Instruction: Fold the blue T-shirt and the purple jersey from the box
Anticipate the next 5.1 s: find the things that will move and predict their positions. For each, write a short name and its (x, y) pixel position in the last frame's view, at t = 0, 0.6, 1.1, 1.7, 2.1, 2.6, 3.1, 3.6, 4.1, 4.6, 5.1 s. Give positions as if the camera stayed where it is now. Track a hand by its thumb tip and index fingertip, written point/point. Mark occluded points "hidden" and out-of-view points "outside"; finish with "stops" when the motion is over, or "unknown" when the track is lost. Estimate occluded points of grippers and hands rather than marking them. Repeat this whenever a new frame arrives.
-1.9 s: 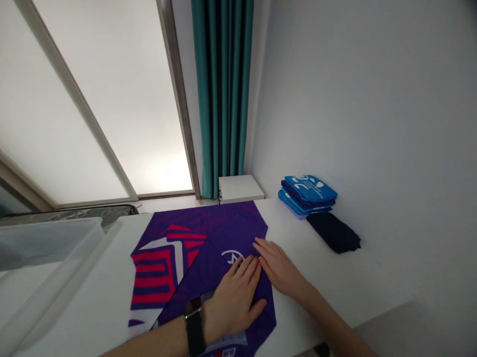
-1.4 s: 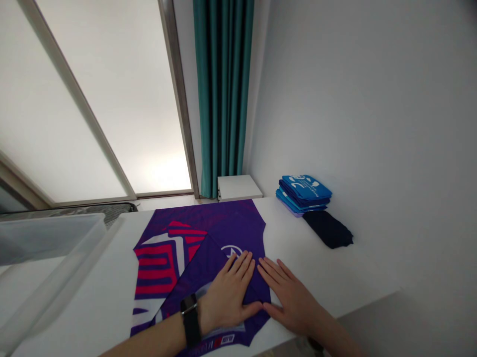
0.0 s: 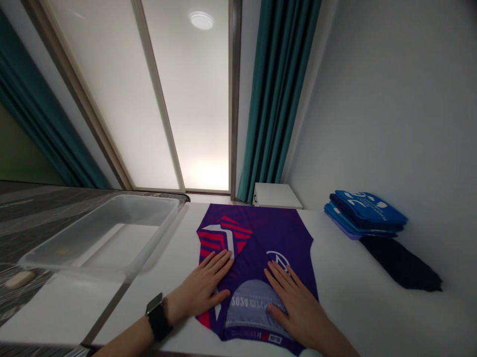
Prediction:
left hand: (228, 294)/(238, 261) (237, 327)/(235, 327) (221, 352)/(224, 336) (220, 318)/(220, 327) (226, 271)/(223, 278) (220, 260)/(219, 262) (209, 278)/(212, 269) (205, 279)/(210, 281) (243, 321)/(257, 288) (220, 293)/(226, 290) (206, 293)/(212, 295)
right hand: (270, 307)/(264, 272) (282, 319)/(281, 327) (304, 355)/(299, 348) (302, 336)/(299, 342) (287, 274)/(287, 281) (288, 263)/(284, 257) (308, 281)/(301, 271) (312, 289)/(301, 281) (268, 316)/(259, 283) (289, 298)/(281, 288) (300, 299)/(292, 298)

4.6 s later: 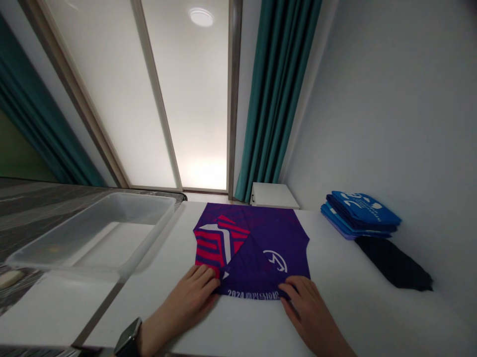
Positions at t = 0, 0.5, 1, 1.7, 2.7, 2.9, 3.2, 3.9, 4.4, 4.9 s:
purple jersey with pink and white pattern: (251, 249) (252, 250) (253, 253) (252, 257) (248, 267) (249, 267) (248, 266) (246, 261) (244, 253) (244, 253)
left hand: (216, 292)/(222, 289) (202, 292)/(207, 294) (198, 296)/(201, 306) (220, 253)/(225, 236) (210, 265)/(216, 246) (209, 268)/(215, 248) (215, 254)/(221, 237) (217, 238)/(217, 224) (215, 217)/(214, 208) (208, 213)/(206, 208)
right hand: (284, 297)/(277, 288) (295, 299)/(287, 297) (299, 306)/(291, 310) (273, 258)/(272, 244) (263, 267)/(265, 248) (264, 269)/(265, 250) (264, 256)/(266, 239) (269, 246)/(270, 233) (269, 225)/(271, 216) (272, 227)/(273, 217)

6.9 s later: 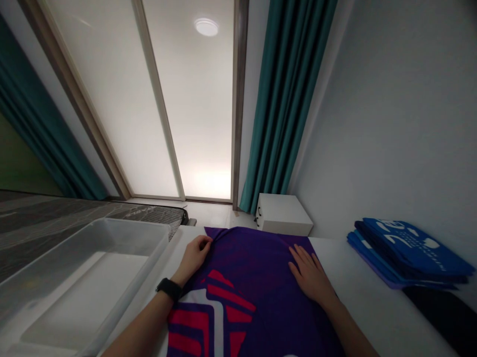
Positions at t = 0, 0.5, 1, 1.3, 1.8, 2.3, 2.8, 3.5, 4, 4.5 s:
left hand: (211, 242)/(213, 243) (212, 243)/(213, 244) (213, 243)/(214, 244) (213, 243)/(214, 245) (212, 243)/(213, 244) (202, 241)/(203, 240) (191, 257)/(194, 257) (191, 252)/(193, 249) (199, 230)/(197, 233) (201, 229)/(201, 228)
right hand: (290, 264)/(290, 248) (312, 249)/(308, 241) (309, 238)/(310, 240) (309, 236)/(307, 238) (312, 255)/(308, 248) (317, 268)/(311, 266) (324, 276)/(318, 274) stops

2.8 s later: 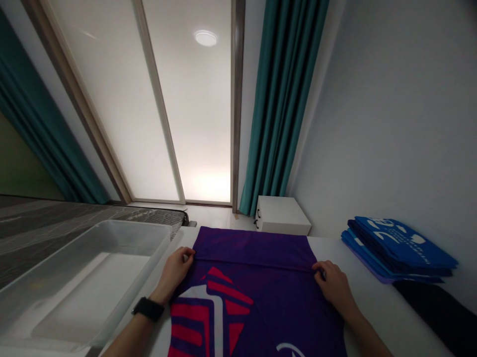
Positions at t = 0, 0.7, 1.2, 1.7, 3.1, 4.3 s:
purple jersey with pink and white pattern: (255, 296) (255, 295) (254, 291) (254, 290) (254, 290) (255, 283)
left hand: (192, 256)/(195, 256) (192, 251)/(194, 248) (199, 231)/(197, 233) (201, 230)/(202, 229) (208, 252)/(207, 253) (204, 224)/(201, 225)
right hand: (318, 272)/(313, 271) (320, 271)/(316, 271) (318, 271)/(316, 273) (317, 270)/(316, 273) (318, 255)/(312, 251) (311, 226)/(313, 227)

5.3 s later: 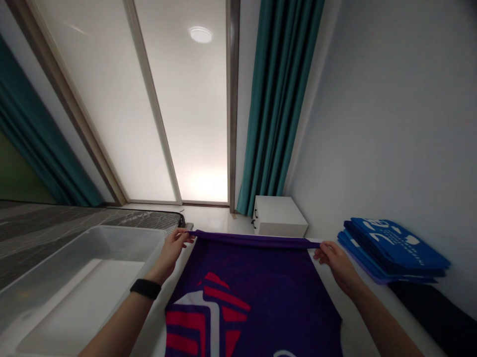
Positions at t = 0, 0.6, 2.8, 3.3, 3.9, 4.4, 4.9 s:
left hand: (191, 232)/(189, 234) (183, 263)/(178, 267) unknown
right hand: (318, 242)/(321, 246) (327, 283)/(329, 284) (309, 254)/(308, 247) (310, 250)/(309, 245) (308, 245)/(306, 240) (311, 249)/(308, 244) (322, 274)/(316, 265)

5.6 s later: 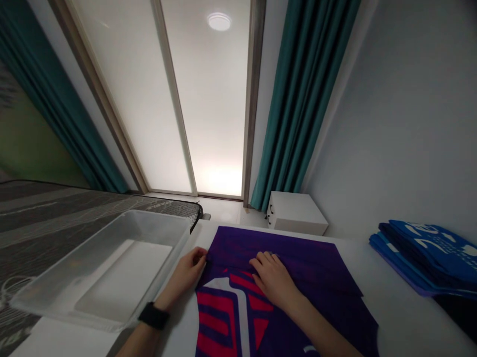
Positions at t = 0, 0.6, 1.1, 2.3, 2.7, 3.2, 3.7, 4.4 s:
left hand: (208, 255)/(210, 259) (205, 261)/(209, 261) (208, 257)/(208, 264) (208, 249)/(210, 256) (210, 257)/(208, 264) (207, 259)/(209, 262) (211, 241)/(213, 244) (220, 226)/(219, 232)
right hand: (257, 273)/(252, 269) (257, 271)/(255, 273) (262, 276)/(259, 277) (231, 260)/(228, 253) (245, 261)/(239, 259) (248, 266)/(241, 264) (258, 266)/(248, 259) (264, 265)/(254, 263)

